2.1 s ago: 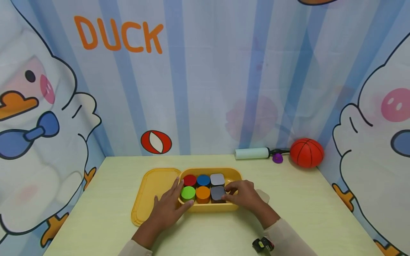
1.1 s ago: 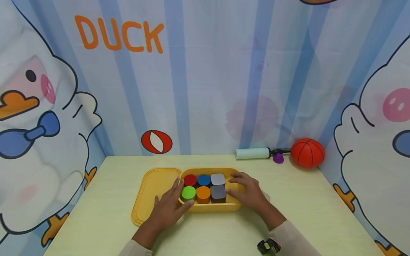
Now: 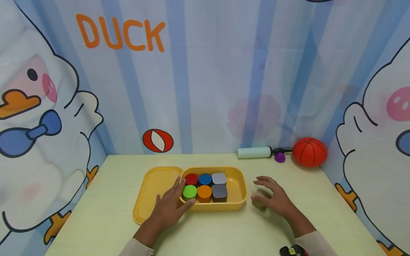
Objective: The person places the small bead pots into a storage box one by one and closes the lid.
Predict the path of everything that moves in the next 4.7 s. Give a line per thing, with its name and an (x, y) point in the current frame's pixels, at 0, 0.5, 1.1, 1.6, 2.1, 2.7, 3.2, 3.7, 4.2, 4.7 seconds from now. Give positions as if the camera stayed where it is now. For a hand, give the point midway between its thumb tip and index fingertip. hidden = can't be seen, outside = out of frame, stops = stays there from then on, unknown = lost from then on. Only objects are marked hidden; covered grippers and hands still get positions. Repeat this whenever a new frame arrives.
tan square bead pot: (261, 199) (262, 199) (262, 200) (261, 200) (261, 200) (263, 195) (264, 192) (264, 189) (264, 187) (265, 183)
right hand: (249, 185) (254, 191) (255, 192) (255, 192) (255, 192) (257, 189) (259, 185) (261, 184) (261, 183) (262, 180)

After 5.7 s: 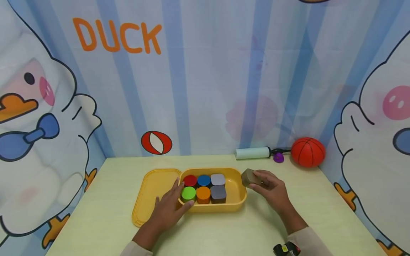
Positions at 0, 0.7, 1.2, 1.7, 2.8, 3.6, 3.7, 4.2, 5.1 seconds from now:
tan square bead pot: (250, 178) (241, 177) (236, 179) (235, 179) (234, 185) stops
right hand: (248, 175) (239, 174) (233, 176) (232, 175) (231, 179) (230, 182) (230, 182) (231, 183) (230, 180)

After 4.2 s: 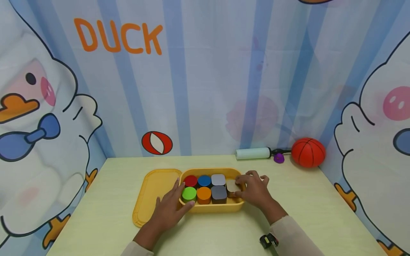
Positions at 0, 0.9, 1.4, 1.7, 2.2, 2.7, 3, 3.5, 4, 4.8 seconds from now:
right hand: (231, 183) (230, 180) (216, 185) (201, 193) (185, 212) (179, 225) (179, 224) (176, 226) (174, 226) (171, 221)

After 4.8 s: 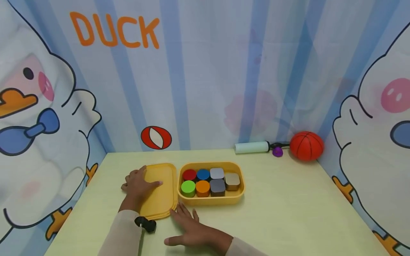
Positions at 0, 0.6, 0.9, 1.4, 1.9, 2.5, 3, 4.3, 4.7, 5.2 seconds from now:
yellow storage box lid: (156, 191) (149, 189) (147, 188) (159, 179) (174, 172) (191, 163) (202, 158) (210, 164) (211, 167) (212, 172)
left hand: (156, 170) (143, 169) (138, 167) (144, 161) (155, 159) (165, 156) (170, 152) (180, 159) (183, 164) (186, 171)
right hand: (170, 214) (165, 209) (166, 205) (182, 184) (201, 171) (219, 159) (229, 156) (239, 151) (235, 162) (233, 171)

